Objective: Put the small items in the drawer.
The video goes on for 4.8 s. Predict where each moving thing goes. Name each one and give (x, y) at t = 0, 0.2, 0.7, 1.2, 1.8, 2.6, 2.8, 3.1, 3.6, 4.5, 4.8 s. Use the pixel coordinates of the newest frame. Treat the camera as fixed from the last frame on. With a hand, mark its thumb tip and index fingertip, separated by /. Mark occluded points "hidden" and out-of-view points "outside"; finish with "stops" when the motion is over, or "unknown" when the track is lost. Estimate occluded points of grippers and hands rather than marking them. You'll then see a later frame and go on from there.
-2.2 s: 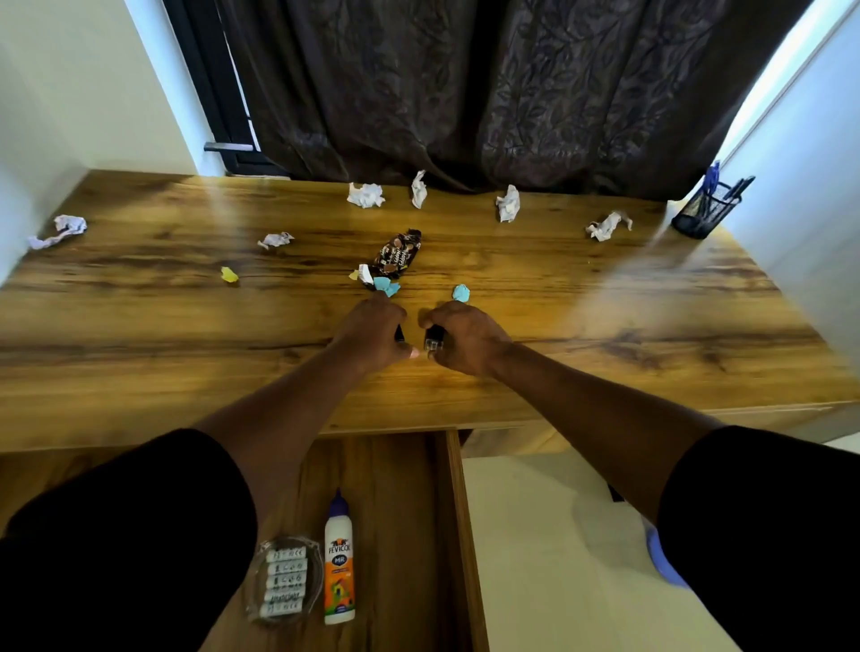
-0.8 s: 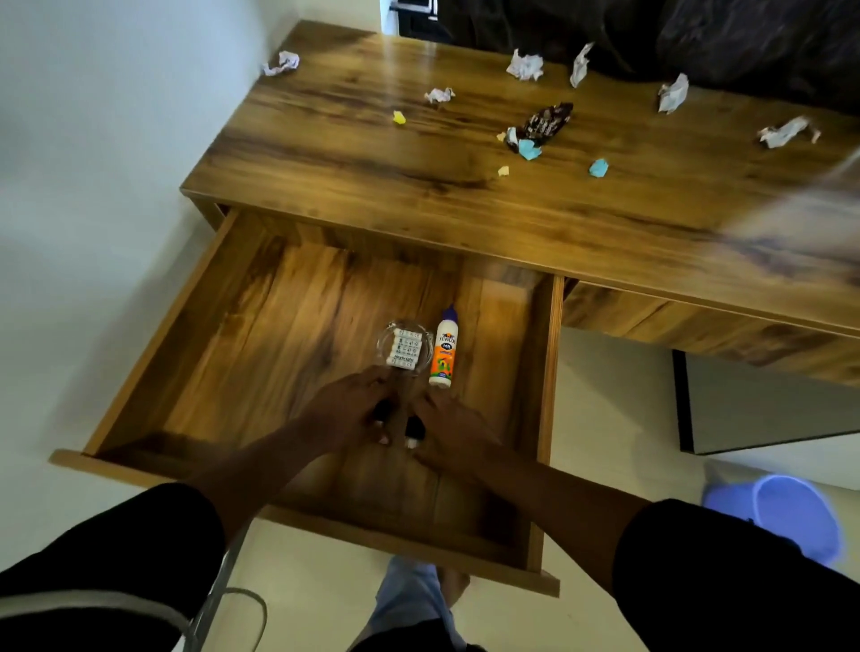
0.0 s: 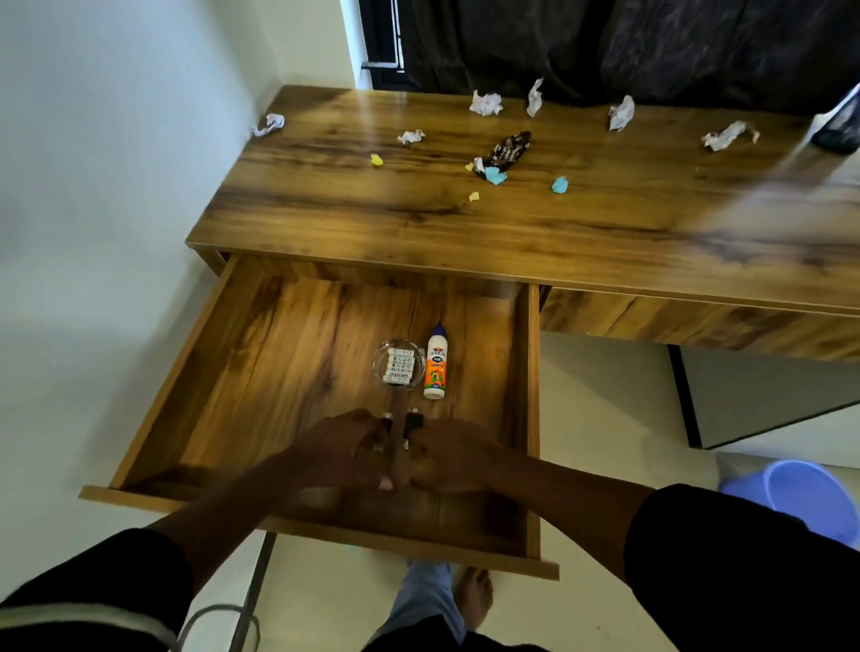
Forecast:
wooden desk drawer: (343, 403) (343, 403) (347, 393) (355, 360) (357, 335) (357, 315) (357, 311) (357, 304) (357, 287) (349, 270) (338, 260)
left hand: (392, 485)/(387, 441) (385, 539)/(395, 498) (382, 552)/(401, 494) (392, 464)/(411, 400) (410, 376)/(416, 271) (419, 337)/(418, 258) (420, 329)/(419, 259) (423, 306)/(416, 266) (422, 284)/(417, 266) (424, 283)/(418, 250) (421, 278)/(423, 231)
right hand: (409, 478)/(413, 443) (401, 531)/(408, 512) (414, 550)/(409, 508) (423, 471)/(421, 417) (440, 380)/(435, 275) (444, 335)/(447, 262) (443, 327)/(447, 269) (448, 305)/(449, 277) (455, 287)/(448, 274) (453, 286)/(446, 264) (448, 286)/(447, 263)

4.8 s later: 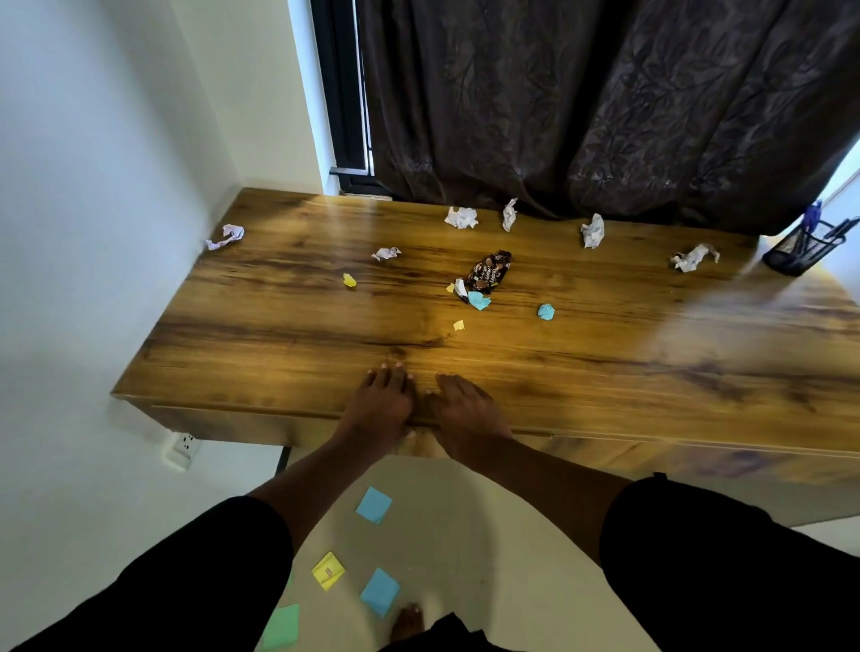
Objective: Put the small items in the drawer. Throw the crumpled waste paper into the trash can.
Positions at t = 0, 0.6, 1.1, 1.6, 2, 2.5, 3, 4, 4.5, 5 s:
crumpled blue paper ball: (546, 312) (546, 312) (546, 312) (540, 310) (535, 308) (472, 327) (434, 311) (411, 313) (409, 313) (354, 317)
crumpled blue paper scrap: (478, 300) (478, 300) (478, 300) (478, 300) (478, 300) (478, 300) (456, 304) (409, 314) (404, 315) (350, 318)
tiny yellow paper scrap: (458, 325) (458, 325) (458, 325) (458, 325) (458, 325) (458, 325) (458, 325) (455, 327) (403, 300) hidden
left hand: (408, 428)/(408, 371) (412, 423)/(411, 369) (422, 435)/(412, 387) (492, 334)/(484, 344) (502, 313)/(519, 324) (458, 301)/(484, 310) (429, 285)/(438, 293) (403, 278)/(423, 290) (392, 282)/(419, 286) (335, 294)/(358, 292)
right hand: (439, 436)/(436, 406) (445, 440)/(441, 404) (445, 441)/(435, 412) (555, 322)/(531, 300) (540, 312)/(524, 300) (501, 299)/(485, 288) (473, 305)/(467, 293) (461, 317)/(451, 320) (419, 282)/(404, 283) (361, 273)/(343, 267)

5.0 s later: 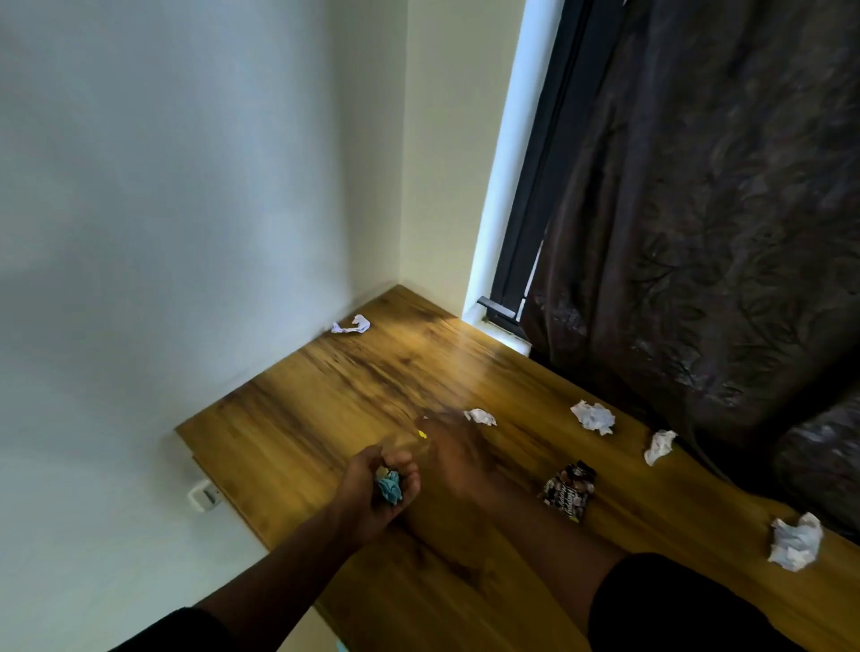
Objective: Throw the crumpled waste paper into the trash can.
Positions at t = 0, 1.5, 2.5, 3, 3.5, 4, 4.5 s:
crumpled blue paper ball: (390, 487) (394, 423) (321, 395) (331, 392) hidden hidden hidden
crumpled blue paper scrap: (390, 481) (400, 426) (330, 405) (339, 401) hidden hidden hidden
crumpled yellow paper: (422, 434) (413, 422) (343, 395) (351, 391) (396, 401) (443, 411) (493, 421)
small crumpled white paper: (481, 417) (434, 383) (327, 389) (336, 385) hidden hidden hidden
twisted white paper strip: (352, 325) (352, 325) (352, 325) (357, 319) (385, 387) (450, 410) hidden
round crumpled white paper: (593, 417) (593, 417) (593, 417) (593, 417) (593, 417) (593, 417) (575, 413)
left hand: (387, 448)/(409, 461) (393, 390)/(418, 401) (321, 370)/(341, 370) (326, 367)/(345, 369) (381, 364)/(409, 370) (442, 377)/(472, 390) (475, 378)/(499, 401)
right hand: (428, 438)/(416, 418) (434, 385)/(435, 378) (356, 349)/(339, 327) (365, 350)/(362, 328) (395, 409)/(385, 405) (545, 410)/(550, 385) (576, 407)/(580, 398)

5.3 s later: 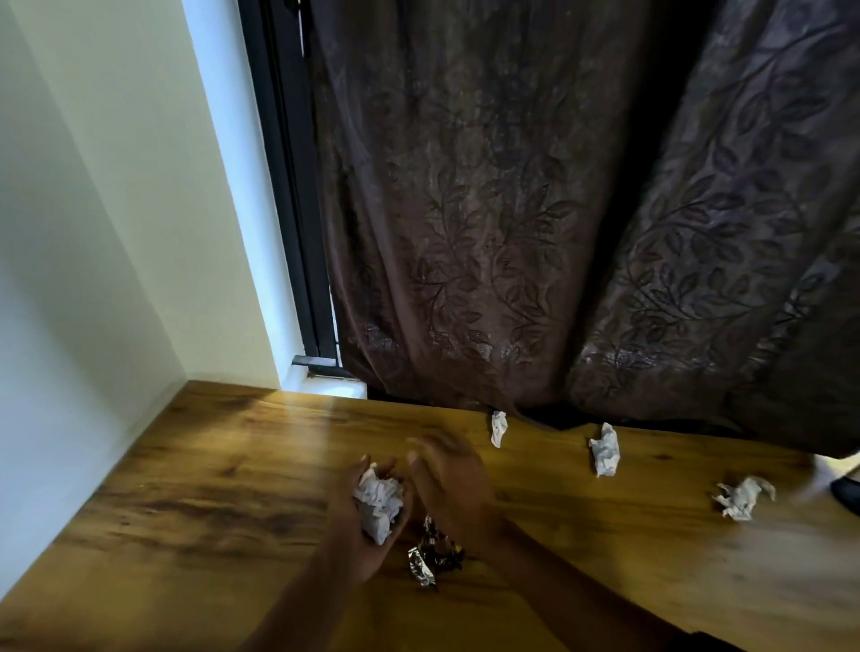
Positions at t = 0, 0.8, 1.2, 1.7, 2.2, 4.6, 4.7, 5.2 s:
round crumpled white paper: (379, 495) (424, 516) hidden hidden hidden hidden hidden hidden
narrow crumpled white paper: (499, 429) (478, 426) (485, 490) hidden hidden hidden hidden hidden
oval crumpled white paper: (605, 450) (605, 450) (605, 450) (605, 450) (602, 451) (607, 535) (602, 535) hidden
long crumpled white paper: (743, 497) (743, 497) (743, 497) (743, 497) (743, 497) (694, 475) (654, 485) (538, 525)
left hand: (378, 457)/(401, 466) (427, 470)/(450, 486) (467, 462)/(505, 478) (546, 480)/(552, 489) (554, 496)/(555, 505) (635, 523)/(609, 524) (627, 522)/(612, 525) (584, 530)/(575, 521)
right hand: (414, 452)/(411, 436) (480, 451)/(474, 422) (507, 541)/(498, 509) (608, 472)/(600, 444) (605, 473)/(600, 448) (716, 492)/(712, 483) (687, 507)/(688, 490) (574, 530)/(570, 519)

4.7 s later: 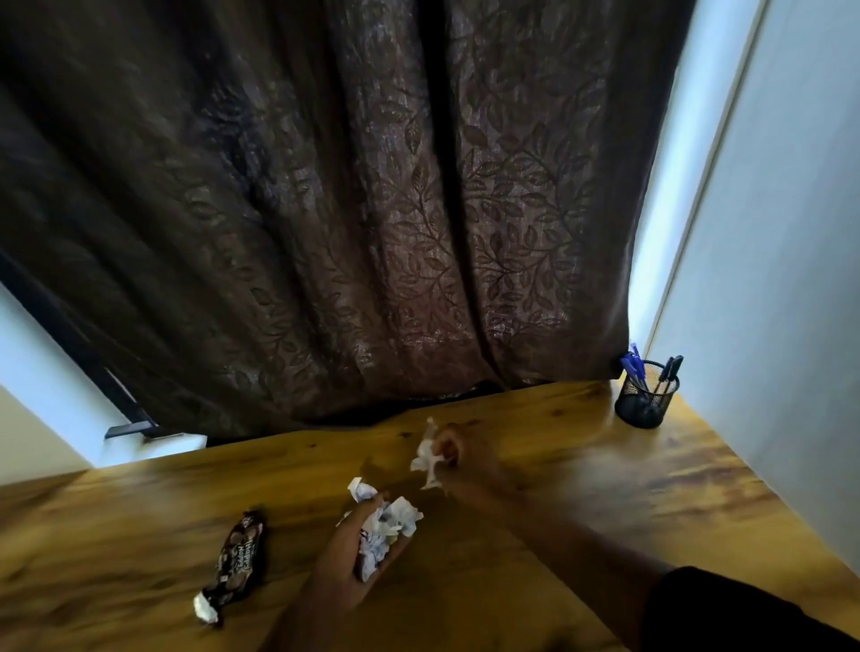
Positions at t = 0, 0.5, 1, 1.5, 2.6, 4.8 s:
long crumpled white paper: (429, 454) (290, 531) (209, 609) outside hidden hidden
dark brown snack wrapper: (238, 562) (238, 562) (238, 562) (234, 564) (84, 595) (154, 631)
left hand: (382, 499)/(392, 504) (304, 526)/(317, 517) (193, 594)/(229, 585) (81, 647)/(116, 630) (39, 587)/(103, 586) (107, 622)/(191, 601)
right hand: (437, 468)/(435, 453) (304, 527)/(304, 518) (247, 551)/(244, 549) (234, 578)/(271, 537) (101, 612)/(105, 584) (176, 609)/(188, 594)

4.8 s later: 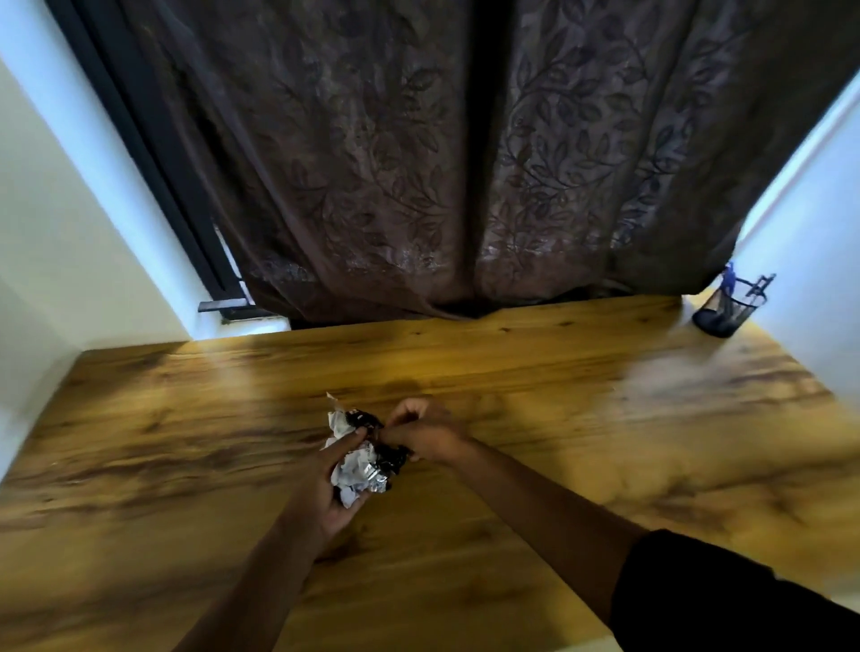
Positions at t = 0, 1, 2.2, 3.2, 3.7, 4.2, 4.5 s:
dark brown snack wrapper: (379, 444) outside outside outside outside hidden hidden
left hand: (355, 429)/(393, 427) (857, 528)/outside outside (851, 648)/outside outside/(859, 644) outside outside
right hand: (375, 434)/(385, 423) outside outside outside outside outside outside

